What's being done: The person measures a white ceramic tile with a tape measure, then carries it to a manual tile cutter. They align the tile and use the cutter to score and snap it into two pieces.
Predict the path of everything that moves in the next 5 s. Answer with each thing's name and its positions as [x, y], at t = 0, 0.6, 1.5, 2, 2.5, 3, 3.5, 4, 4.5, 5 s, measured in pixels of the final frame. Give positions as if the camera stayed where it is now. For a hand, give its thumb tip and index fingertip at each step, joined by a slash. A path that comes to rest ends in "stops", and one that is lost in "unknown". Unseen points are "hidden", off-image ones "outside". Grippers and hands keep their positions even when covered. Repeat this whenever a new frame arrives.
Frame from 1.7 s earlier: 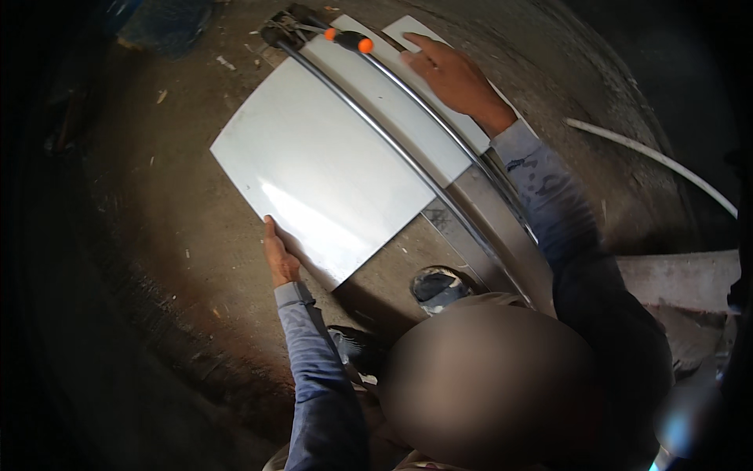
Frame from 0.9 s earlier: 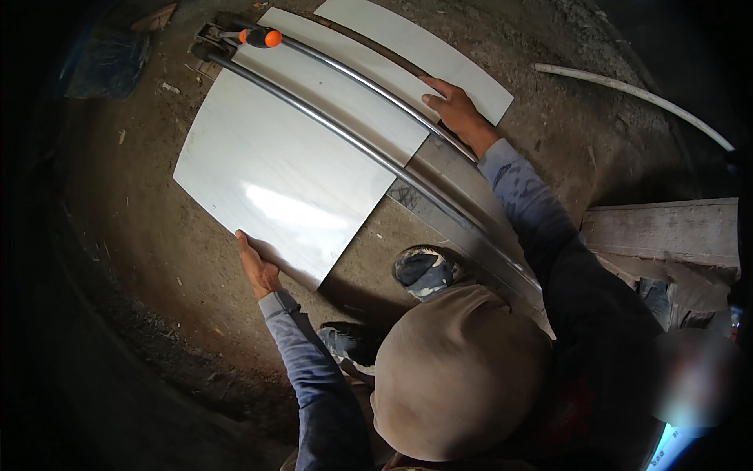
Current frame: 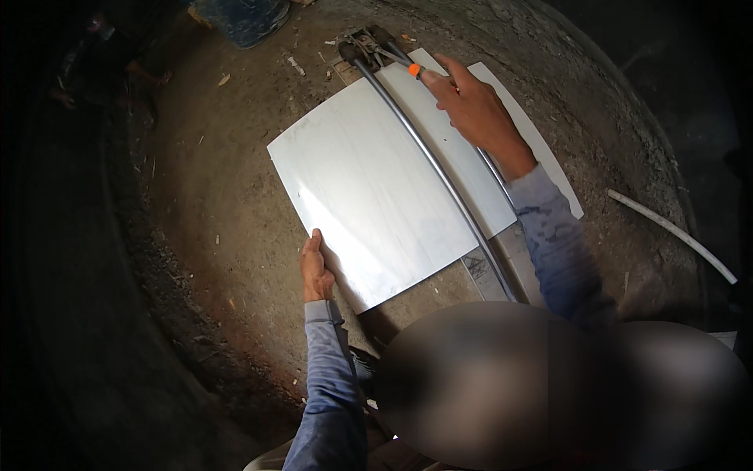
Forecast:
large white ceramic tile: [386, 183] [386, 181] [386, 183] [386, 182] [386, 181] [388, 181] [403, 182] [403, 182] [403, 182] [390, 178]
tile cutter's orange and black sliding handle: [431, 78] [431, 75] [428, 75] [427, 75] [437, 80] [529, 189] [540, 221] [542, 194] [543, 243] [502, 179]
left hand: [317, 230]/[318, 232] [317, 231]/[316, 235] [314, 232]/[319, 232] [313, 232]/[317, 231] [312, 234]/[320, 230] [305, 236]/[315, 234] [360, 156]/[352, 147] [429, 95]/[416, 99] [406, 126]/[401, 118] [318, 236]/[322, 245]
right hand: [434, 80]/[445, 67] [429, 78]/[440, 86] [429, 78]/[438, 88] [422, 80]/[432, 76] [439, 85]/[444, 86] [529, 196]/[529, 175] [540, 233]/[541, 207] [543, 204]/[540, 179] [542, 253]/[547, 230] [498, 186]/[503, 172]

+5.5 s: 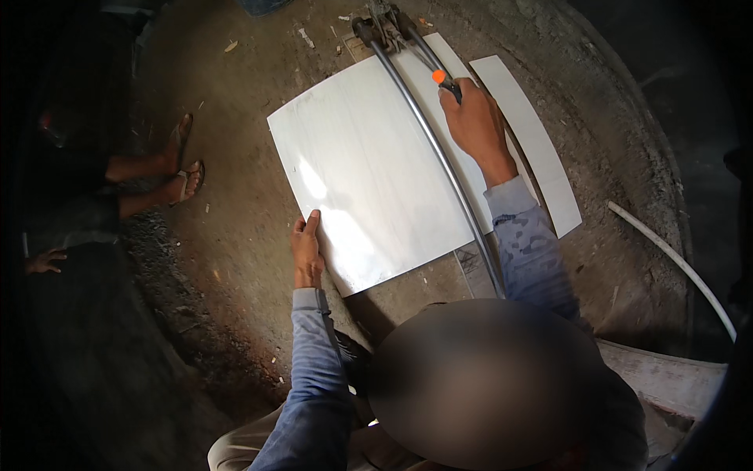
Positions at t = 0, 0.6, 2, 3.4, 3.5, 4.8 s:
large white ceramic tile: [382, 162] [382, 165] [381, 167] [402, 173] [402, 173] [381, 164]
tile cutter's orange and black sliding handle: [451, 88] [447, 84] [446, 89] [435, 94] [435, 94] [448, 94]
right hand: [448, 93]/[458, 99] [443, 91]/[455, 95] [446, 97]/[457, 97] [521, 219]/[526, 190] [521, 220]/[525, 191] [452, 102]/[457, 103]

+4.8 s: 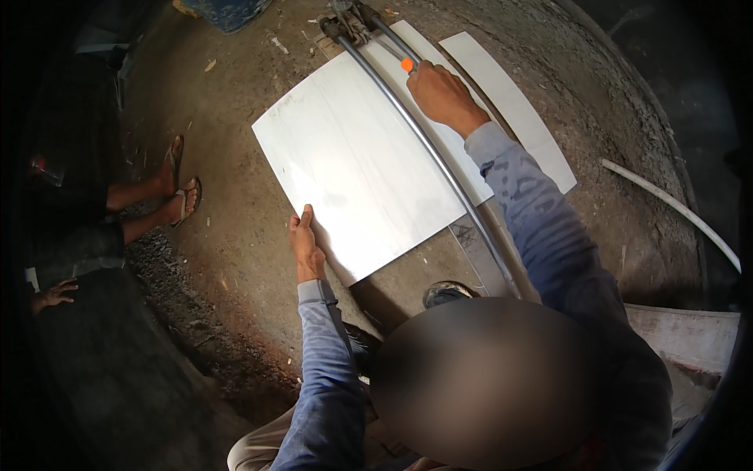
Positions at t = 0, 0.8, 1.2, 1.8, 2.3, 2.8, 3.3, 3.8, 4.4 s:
tile cutter's orange and black sliding handle: [419, 74] [509, 198] [543, 265] [553, 294] [552, 296] [550, 298] [550, 300] [549, 301] [547, 294]
right hand: [422, 80]/[428, 81] [509, 209]/[516, 201] [542, 276]/[546, 254] [553, 305]/[558, 286] [553, 306]/[557, 287] [549, 305]/[556, 286] [547, 304]/[553, 290] [544, 305]/[550, 290] [544, 296]/[546, 281]

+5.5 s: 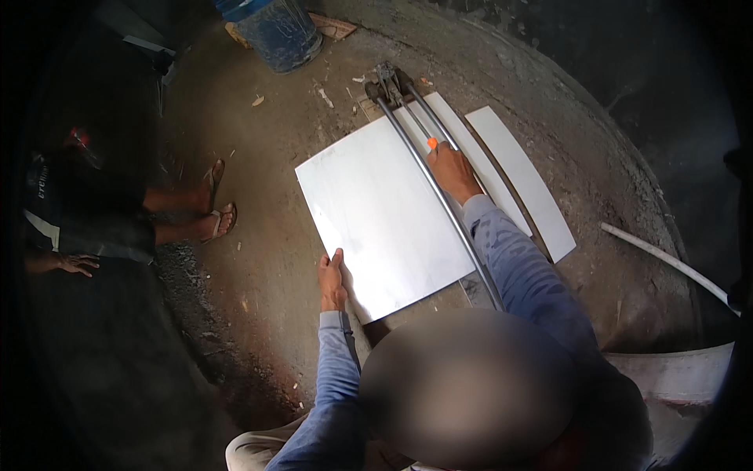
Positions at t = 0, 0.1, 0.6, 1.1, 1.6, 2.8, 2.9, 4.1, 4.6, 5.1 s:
tile cutter's orange and black sliding handle: [438, 151] [438, 144] [442, 111] [435, 101] [441, 120] [448, 133] stops
narrow white tile strip: hidden hidden hidden hidden hidden hidden hidden [484, 174] [529, 185] [525, 174]
right hand: [433, 151]/[442, 154] [433, 144]/[442, 146] [430, 116]/[445, 120] [426, 97]/[440, 101] [433, 115]/[446, 123] [436, 130]/[452, 140] [432, 126]/[450, 134] [511, 174]/[513, 187] [561, 193]/[559, 201] [557, 185]/[564, 185]

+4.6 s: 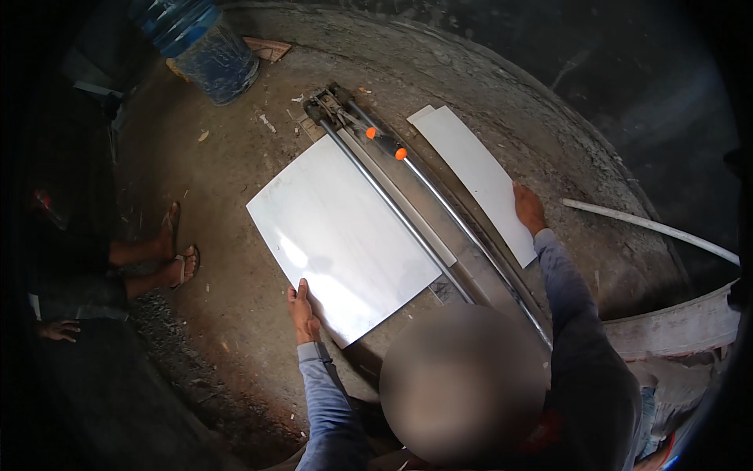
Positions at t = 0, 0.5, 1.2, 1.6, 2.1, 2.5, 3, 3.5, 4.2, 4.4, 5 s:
large white ceramic tile: [345, 239] [343, 237] [346, 233] [340, 240] [330, 244] [329, 243] [280, 282] [281, 401] hidden hidden [71, 124]
tile cutter's orange and black sliding handle: [386, 142] [386, 142] [364, 102] [375, 122] [385, 144] [385, 144] [385, 144] [385, 144] [385, 144] [385, 144] hidden
left hand: [303, 280]/[304, 281] [304, 279]/[304, 280] [306, 274]/[310, 273] [292, 282]/[297, 285] [278, 275]/[284, 282] [269, 287]/[280, 279] [232, 326]/[244, 326] [202, 434]/[215, 426] unknown
right hand: [516, 182]/[516, 190] [511, 174]/[518, 173] [357, 91]/[352, 95] [365, 119]/[381, 114] [407, 273]/[414, 244] [405, 268]/[414, 268] [374, 240]/[376, 238] [413, 371]/[417, 384] unknown

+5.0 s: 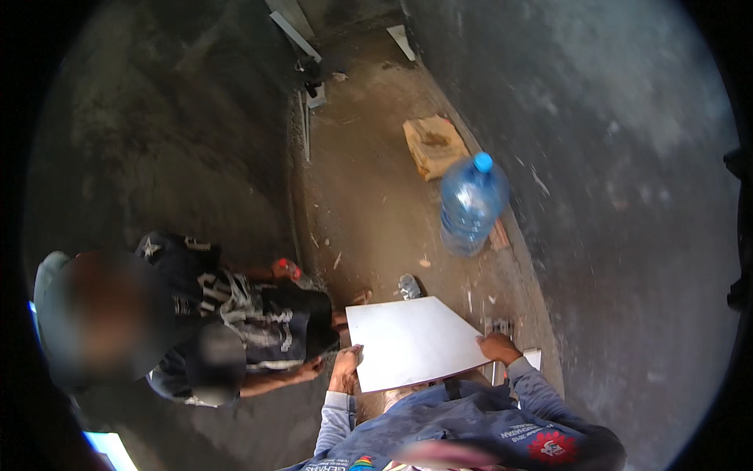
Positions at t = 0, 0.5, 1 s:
large white ceramic tile: [412, 341] [361, 211] [346, 99]
left hand: [358, 346]/[366, 348] [317, 222]/[323, 228] [313, 107]/[317, 113]
right hand: [476, 338]/[485, 343] [418, 196]/[431, 207] [386, 85]/[397, 93]

